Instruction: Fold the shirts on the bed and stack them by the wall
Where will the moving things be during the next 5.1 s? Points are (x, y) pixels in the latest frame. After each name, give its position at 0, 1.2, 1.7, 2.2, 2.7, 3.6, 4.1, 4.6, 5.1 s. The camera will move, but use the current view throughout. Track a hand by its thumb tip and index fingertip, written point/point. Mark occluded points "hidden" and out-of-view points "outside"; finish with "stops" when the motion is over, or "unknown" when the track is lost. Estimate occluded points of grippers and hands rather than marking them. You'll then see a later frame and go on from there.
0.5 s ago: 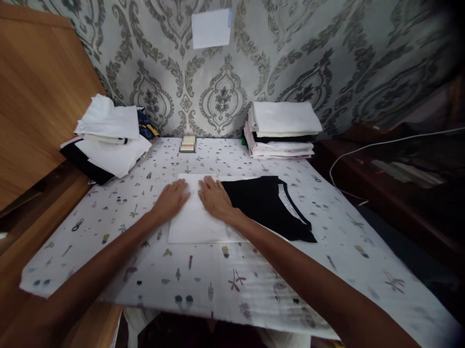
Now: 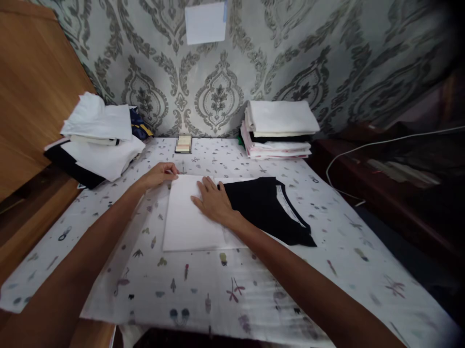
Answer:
black and white shirt: (232, 211) (229, 217) (230, 216) (233, 216) (232, 210) (273, 208) (268, 206) (274, 209) (264, 213)
left hand: (179, 177)/(175, 176) (169, 266)/(184, 255) (168, 261)/(175, 247) (161, 249)/(159, 245) (191, 207)/(180, 203) (308, 206)/(294, 190) (310, 209)/(296, 193) (290, 251)/(296, 232) (247, 174)/(241, 175)
right hand: (192, 196)/(198, 183) (175, 224)/(176, 207) (187, 243)/(187, 244) (184, 242)/(181, 235) (214, 178)/(210, 174) unknown

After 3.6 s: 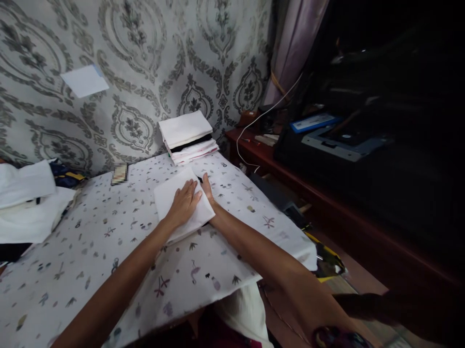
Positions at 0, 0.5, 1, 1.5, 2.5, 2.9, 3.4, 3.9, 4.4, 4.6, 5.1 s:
black and white shirt: (183, 203) (187, 201) (188, 201) (187, 207) (180, 206) (183, 205) (183, 207) (184, 207) (184, 209) (158, 225) (159, 228)
left hand: (199, 192)/(198, 182) (206, 193)/(203, 183) (197, 230)/(203, 213) (163, 183)/(161, 186) (168, 246)/(162, 250) (172, 236)/(163, 242) (164, 249)/(164, 257) (155, 217)/(153, 218) unknown

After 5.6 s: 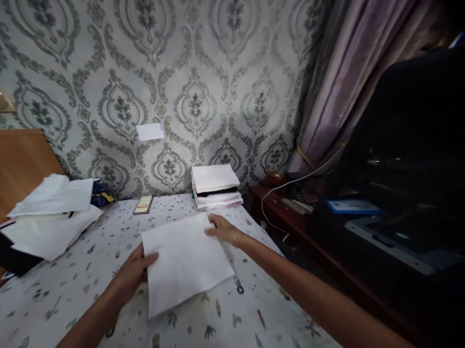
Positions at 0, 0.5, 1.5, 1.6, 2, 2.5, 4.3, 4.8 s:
black and white shirt: (185, 261) (215, 171) (216, 176) (216, 175) (212, 176) stops
plain white T-shirt: (54, 195) (54, 195) (54, 195) (54, 195) (56, 193) (78, 177) (159, 278) (163, 282)
left hand: (163, 252)/(159, 239) (200, 169)/(199, 163) (207, 184)/(205, 177) (175, 195)/(177, 187) (84, 200)/(87, 198) (40, 156)/(41, 155) (61, 281)/(58, 285) (130, 275)/(125, 279)
right hand: (206, 231)/(208, 226) (232, 161)/(232, 158) (211, 175)/(215, 169) (212, 174)/(215, 170) (208, 187)/(207, 186) (148, 218)/(151, 217) (201, 252)/(204, 256) (199, 258)/(206, 264)

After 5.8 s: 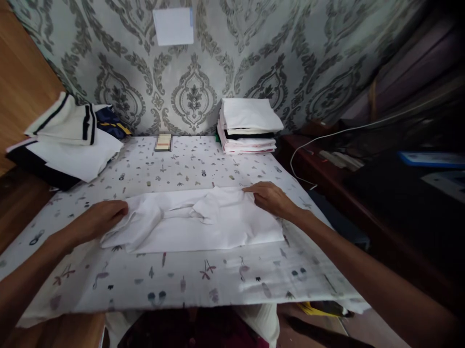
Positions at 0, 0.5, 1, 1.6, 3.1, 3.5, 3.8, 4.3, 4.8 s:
plain white T-shirt: (193, 220) (193, 218) (178, 186) (168, 184) (165, 197) (164, 203) (165, 195) (167, 196) (188, 199)
left hand: (125, 213)/(124, 218) (120, 213)/(119, 211) (130, 162)/(127, 163) (102, 187)/(111, 190) unknown
right hand: (254, 193)/(242, 191) (248, 190)/(238, 188) (236, 157)/(234, 160) (225, 159)/(221, 161) (218, 119)/(221, 123) unknown

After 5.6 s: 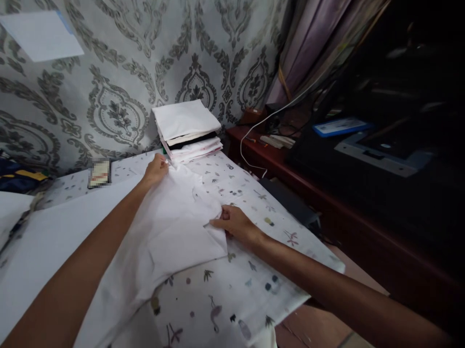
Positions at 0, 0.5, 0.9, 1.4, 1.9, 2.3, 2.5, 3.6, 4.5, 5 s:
plain white T-shirt: (134, 237) (123, 247) (109, 285) (115, 266) (110, 286) (101, 286) (99, 281) (148, 250) (114, 267) (119, 268)
left hand: (166, 166)/(167, 162) (183, 254)/(180, 236) outside outside outside (123, 313)/(141, 285) (198, 282)/(203, 253) (89, 232)/(90, 216) (36, 292)/(26, 275) (81, 330)/(80, 290)
right hand: (209, 222)/(215, 219) (222, 237)/(231, 238) (211, 331)/(195, 288) (219, 323)/(211, 321) outside (222, 224)/(227, 222) (229, 228)/(231, 232) (180, 185)/(180, 180) (149, 286)/(141, 262) (188, 312)/(171, 301)

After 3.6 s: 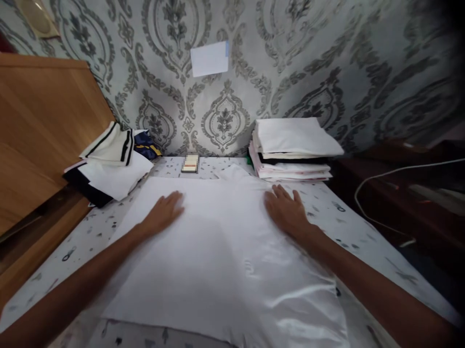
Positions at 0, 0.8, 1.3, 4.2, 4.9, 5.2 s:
plain white T-shirt: (214, 246) (193, 245) (204, 250) (201, 253) (204, 272) (204, 261)
left hand: (179, 205)/(179, 193) (144, 229)/(139, 214) (168, 279)/(169, 247) unknown
right hand: (265, 201)/(263, 195) (227, 286)/(219, 256) (268, 347)/(246, 318) outside/(344, 313) outside/(351, 319) outside/(357, 323)

